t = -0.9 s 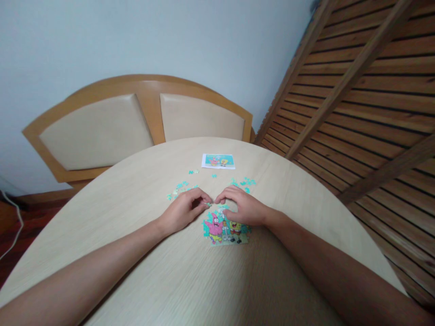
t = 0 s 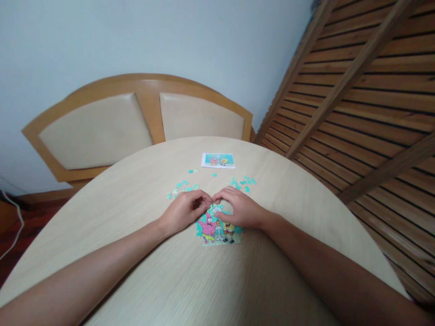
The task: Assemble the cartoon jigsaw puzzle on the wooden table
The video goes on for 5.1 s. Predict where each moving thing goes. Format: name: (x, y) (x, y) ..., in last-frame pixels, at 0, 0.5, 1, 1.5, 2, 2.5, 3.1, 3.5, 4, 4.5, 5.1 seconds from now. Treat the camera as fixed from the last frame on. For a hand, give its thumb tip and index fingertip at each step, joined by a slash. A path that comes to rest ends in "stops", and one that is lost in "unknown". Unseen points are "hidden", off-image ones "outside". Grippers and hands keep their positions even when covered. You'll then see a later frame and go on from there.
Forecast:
partly assembled cartoon jigsaw puzzle: (220, 226) (220, 226) (220, 227) (219, 224) (217, 217) (215, 207) (213, 202) (213, 202) (211, 200) stops
small turquoise puzzle piece: hidden hidden hidden (237, 187) (237, 187) (237, 187) (237, 187) (237, 187) (232, 189) (227, 195) (225, 192)
left hand: (209, 206)/(211, 205) (209, 206)/(212, 205) (213, 219)/(221, 213) (213, 225)/(220, 222) (212, 217)/(217, 215) (209, 208)/(216, 202) (205, 206)/(213, 198) (206, 205)/(213, 199) (205, 203)/(213, 198) (206, 204)/(212, 197) (210, 205)/(214, 197)
right hand: (216, 214)/(213, 204) (216, 214)/(214, 206) (242, 175)/(240, 172) (250, 178)/(247, 170) (240, 185)/(237, 181) (239, 184)/(238, 183) (239, 184)/(239, 183) (239, 184)/(238, 182) (232, 186)/(231, 186) (227, 196)/(231, 198) (225, 192)/(226, 192)

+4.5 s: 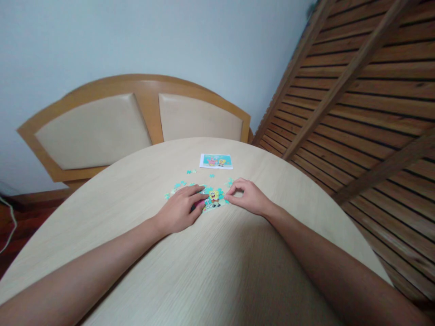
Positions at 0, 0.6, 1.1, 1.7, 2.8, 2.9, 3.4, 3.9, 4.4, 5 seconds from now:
small turquoise puzzle piece: hidden hidden hidden (229, 190) (228, 193) (226, 194) (219, 195) (227, 196) stops
left hand: (204, 204)/(210, 197) (207, 205)/(212, 197) (208, 202)/(208, 206) (209, 214)/(219, 210) (209, 214)/(219, 208) (208, 212)/(218, 205) (210, 210)/(215, 202) (207, 210)/(216, 205) stops
right hand: (224, 197)/(228, 198) (223, 192)/(223, 193) (214, 204)/(213, 200) (228, 187)/(227, 188) (227, 191)/(226, 191) (226, 193)/(226, 194) (218, 195)/(219, 195) (229, 196)/(227, 196) stops

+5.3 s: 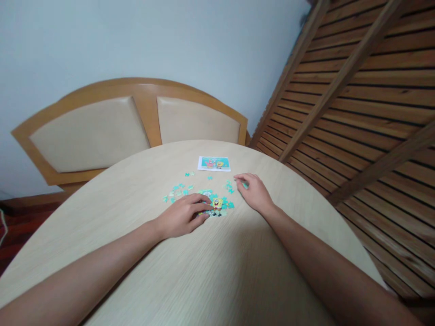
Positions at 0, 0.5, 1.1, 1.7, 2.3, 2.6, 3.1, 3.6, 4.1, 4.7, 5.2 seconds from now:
partly assembled cartoon jigsaw puzzle: (211, 204) (216, 213) (215, 213) (215, 213) (215, 213) (215, 213) (215, 213) (219, 209) stops
small pale puzzle piece: (192, 174) (192, 174) (192, 174) (192, 174) (197, 174) (199, 174) (202, 191) (202, 204) (201, 212) (202, 216) hidden
left hand: (208, 216)/(217, 211) (205, 208)/(210, 200) (191, 194)/(195, 187) (192, 194)/(195, 189) (195, 176)/(195, 175) (196, 178)/(199, 177) (200, 193)/(202, 189) (206, 206)/(206, 196) (207, 214)/(212, 207) (205, 216)/(211, 214) (205, 219)/(215, 209)
right hand: (238, 182)/(233, 180) (245, 184)/(240, 179) (243, 188)/(239, 181) (238, 190)/(237, 181) (239, 188)/(238, 185) (239, 189)/(238, 185) (229, 195)/(225, 191) (224, 217)/(216, 208) (224, 218)/(218, 207) (224, 217)/(218, 207) (257, 183)/(250, 180)

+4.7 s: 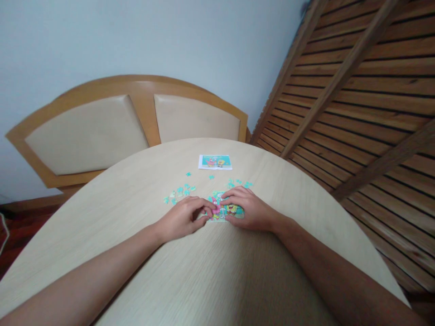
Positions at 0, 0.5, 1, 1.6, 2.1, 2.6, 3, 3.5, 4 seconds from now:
small turquoise puzzle piece: hidden (248, 184) (248, 184) (243, 182) (231, 194) (228, 197) (228, 198) stops
left hand: (207, 216)/(214, 214) (208, 220)/(218, 209) (214, 229)/(220, 218) (209, 215)/(213, 208) (210, 219)/(218, 211) (212, 220)/(219, 212) stops
right hand: (227, 217)/(221, 207) (259, 181)/(252, 178) (251, 185)/(249, 184) (245, 182)/(243, 180) (232, 193)/(230, 194) (232, 196)/(227, 197) (231, 198)/(227, 198) (230, 201)/(227, 198) (243, 184)/(238, 183)

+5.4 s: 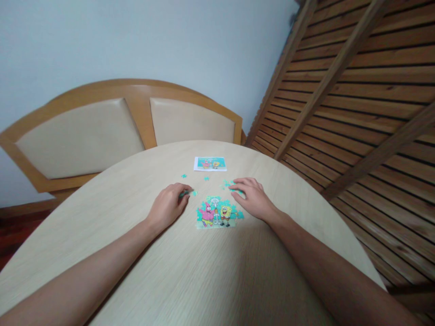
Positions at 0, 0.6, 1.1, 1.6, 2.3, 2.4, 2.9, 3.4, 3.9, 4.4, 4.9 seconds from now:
partly assembled cartoon jigsaw puzzle: (217, 214) (217, 214) (217, 214) (217, 214) (217, 214) (217, 214) (217, 214) (217, 214) (219, 221) (222, 226) (222, 226)
small turquoise puzzle piece: hidden hidden hidden hidden hidden hidden hidden hidden (227, 191) (228, 192) (223, 199)
left hand: (188, 196)/(191, 192) (169, 196)/(166, 194) (168, 205)/(167, 203) (169, 207)/(172, 205) (170, 196)/(172, 193) (170, 195)/(172, 192) (170, 195)/(170, 191) (183, 206)/(182, 199) (210, 238)/(215, 228) (213, 234)/(220, 226) (212, 235)/(222, 226)
right hand: (233, 193)/(229, 189) (233, 192)/(229, 187) (233, 192)/(229, 188) (232, 193)/(229, 188) (233, 192)/(235, 181) (234, 191)/(236, 179) (231, 197)/(228, 186) (228, 200)/(220, 190) (232, 194)/(226, 189) (232, 192)/(227, 190) (227, 201)/(221, 198)

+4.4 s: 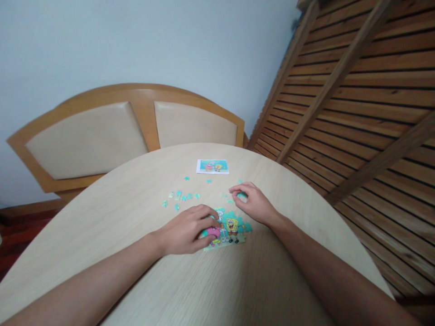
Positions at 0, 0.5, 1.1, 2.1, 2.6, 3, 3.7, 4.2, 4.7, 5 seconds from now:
small turquoise puzzle piece: (230, 195) (225, 202) (225, 205) (224, 207) hidden hidden hidden hidden hidden hidden
small turquoise and white puzzle piece: (177, 207) (177, 207) (177, 207) (177, 207) (176, 206) (176, 205) (188, 209) (202, 206) stops
left hand: (215, 237)/(222, 229) (214, 237)/(224, 229) (214, 236)/(223, 229) (214, 236)/(223, 229) (211, 221)/(216, 216) (174, 206)/(174, 203) (186, 213)/(184, 211) (202, 207)/(207, 205) (201, 208)/(208, 207) (202, 209)/(206, 210)
right hand: (235, 195)/(229, 193) (230, 204)/(223, 201) (228, 204)/(225, 203) (226, 208)/(225, 209) (224, 214)/(223, 208) (225, 214)/(223, 209) (224, 217)/(222, 209) (224, 216)/(221, 210) (222, 221)/(217, 211) (223, 222)/(216, 213)

